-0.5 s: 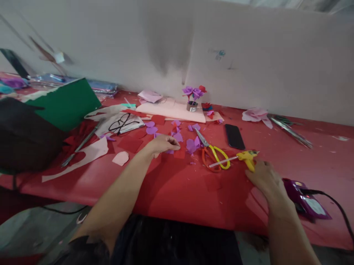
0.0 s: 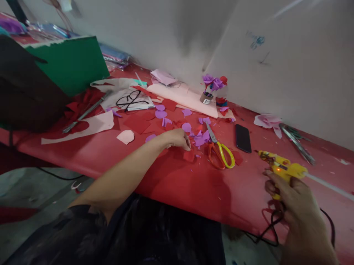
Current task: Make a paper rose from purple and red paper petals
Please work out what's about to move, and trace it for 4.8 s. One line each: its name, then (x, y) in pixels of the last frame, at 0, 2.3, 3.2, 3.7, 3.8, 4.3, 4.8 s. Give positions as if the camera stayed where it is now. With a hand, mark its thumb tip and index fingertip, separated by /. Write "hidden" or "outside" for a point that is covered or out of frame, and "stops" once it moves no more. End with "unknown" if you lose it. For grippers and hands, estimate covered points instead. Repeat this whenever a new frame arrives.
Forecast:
yellow hot glue gun: hidden (213, 170) (217, 171) (217, 173) (217, 174) (267, 161) (265, 162)
purple and red paper rose: (189, 155) (186, 154) (186, 155) (186, 156) (186, 157) (190, 137) (200, 129)
left hand: (189, 151)/(189, 149) (187, 155)/(186, 151) (185, 153)/(186, 151) (185, 152)/(186, 152) (185, 153)/(186, 152) (191, 135)/(189, 134) (201, 141)/(198, 138)

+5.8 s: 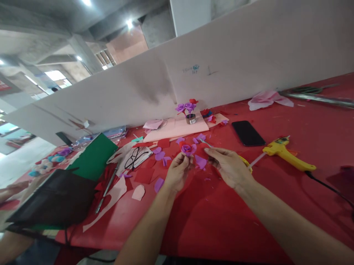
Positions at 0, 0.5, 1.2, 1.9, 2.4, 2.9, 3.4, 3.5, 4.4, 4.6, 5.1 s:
purple and red paper rose: (187, 150) (188, 153) (191, 154) (190, 155) (192, 156) (193, 158) (192, 158) (192, 157) (196, 163) (196, 163) (194, 149)
left hand: (190, 156)/(188, 160) (194, 160)/(190, 161) (198, 161)/(192, 161) (198, 160)/(194, 159) (194, 161)/(192, 159) (197, 162)/(194, 158) (196, 162)/(195, 160) (196, 162)/(194, 160) (195, 162)/(195, 163) (197, 164)/(197, 163) (193, 159)/(191, 159)
right hand: (204, 149)/(205, 152) (204, 151)/(203, 148) (201, 152)/(198, 150) (202, 154)/(197, 154) (199, 161)/(197, 152) (197, 159)/(195, 160) (194, 160)/(193, 159) (194, 160)/(194, 158) (193, 166)/(193, 162) (192, 166)/(192, 162) (196, 159)/(195, 158)

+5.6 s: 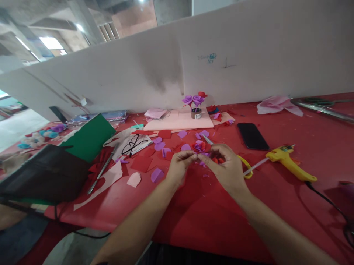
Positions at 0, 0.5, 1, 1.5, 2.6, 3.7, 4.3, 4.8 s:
purple and red paper rose: (200, 148) (198, 151) (202, 158) (197, 147) (198, 153) (199, 153) (199, 149) (200, 149)
left hand: (200, 157)/(197, 156) (198, 155)/(197, 153) (201, 160)/(201, 161) (199, 156)/(197, 159) (203, 158)/(204, 159) (196, 156)/(197, 155) (199, 156)/(197, 156) (199, 157)/(199, 158)
right hand: (201, 155)/(207, 156) (206, 157)/(207, 157) (216, 146)/(207, 149) (204, 155)/(211, 140) (219, 144)/(210, 159) (220, 142)/(213, 157) (203, 156)/(205, 160) (202, 157)/(204, 162)

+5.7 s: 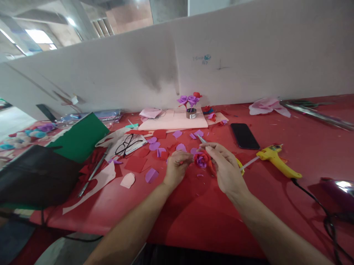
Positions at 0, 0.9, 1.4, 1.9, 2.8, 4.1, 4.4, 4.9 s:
yellow hot glue gun: (272, 155) (270, 155) (272, 156) (280, 143) (219, 157) (278, 163) (279, 165) (279, 165)
purple and red paper rose: (202, 159) (190, 148) (191, 150) (188, 143) (191, 145) (188, 146) (189, 142) (195, 145)
left hand: (191, 160)/(195, 161) (191, 153)/(191, 151) (187, 151)/(187, 153) (188, 151)/(188, 153) (189, 154)/(191, 156) (186, 151)/(187, 151) (191, 153)/(190, 154) (195, 158)/(195, 159)
right hand: (206, 147)/(203, 146) (270, 157)/(270, 151) (275, 161)/(277, 159) (265, 156)/(263, 154) (221, 164)/(217, 166) (280, 165)/(283, 163) (206, 154)/(206, 155) (197, 153)/(200, 155)

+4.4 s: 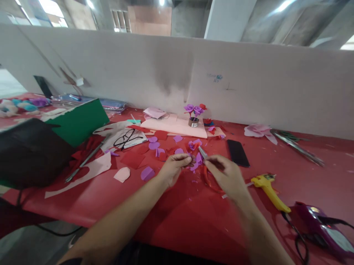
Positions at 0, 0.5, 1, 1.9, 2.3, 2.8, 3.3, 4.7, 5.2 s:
purple and red paper rose: (194, 149) (199, 153) (200, 155) (199, 155) (199, 155) (199, 155) (194, 160) (191, 158) (195, 164)
left hand: (194, 159)/(192, 159) (197, 164)/(196, 165) (199, 165)/(198, 166) (198, 166)/(196, 166) (199, 166)/(197, 166) (198, 166)/(197, 166) (194, 161)/(193, 159) (196, 161)/(193, 162) (197, 167)/(196, 166)
right hand: (207, 163)/(206, 163) (199, 160)/(201, 162) (199, 160)/(203, 164) (201, 160)/(205, 164) (203, 160)/(207, 164) (204, 160)/(208, 163) (223, 157)/(220, 153) (198, 163)/(199, 158) (195, 166)/(195, 161)

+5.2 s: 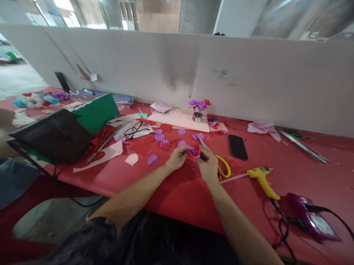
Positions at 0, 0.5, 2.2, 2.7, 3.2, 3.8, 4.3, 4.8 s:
purple and red paper rose: (194, 152) (187, 142) (147, 117) (151, 130) (158, 134) (169, 140) (175, 131) (179, 131)
purple paper petal: hidden hidden (176, 157) (183, 148) (185, 145) (186, 143) (191, 144) (189, 150)
left hand: (196, 154)/(195, 154) (186, 146)/(187, 145) (148, 126)/(146, 128) (156, 137)/(154, 137) unknown
right hand: (194, 154)/(194, 150) (197, 150)/(200, 146) (180, 155)/(178, 155) (188, 150)/(185, 146) (188, 146)/(188, 141) (184, 148)/(186, 140) (191, 146)/(194, 145) (189, 151)/(193, 148)

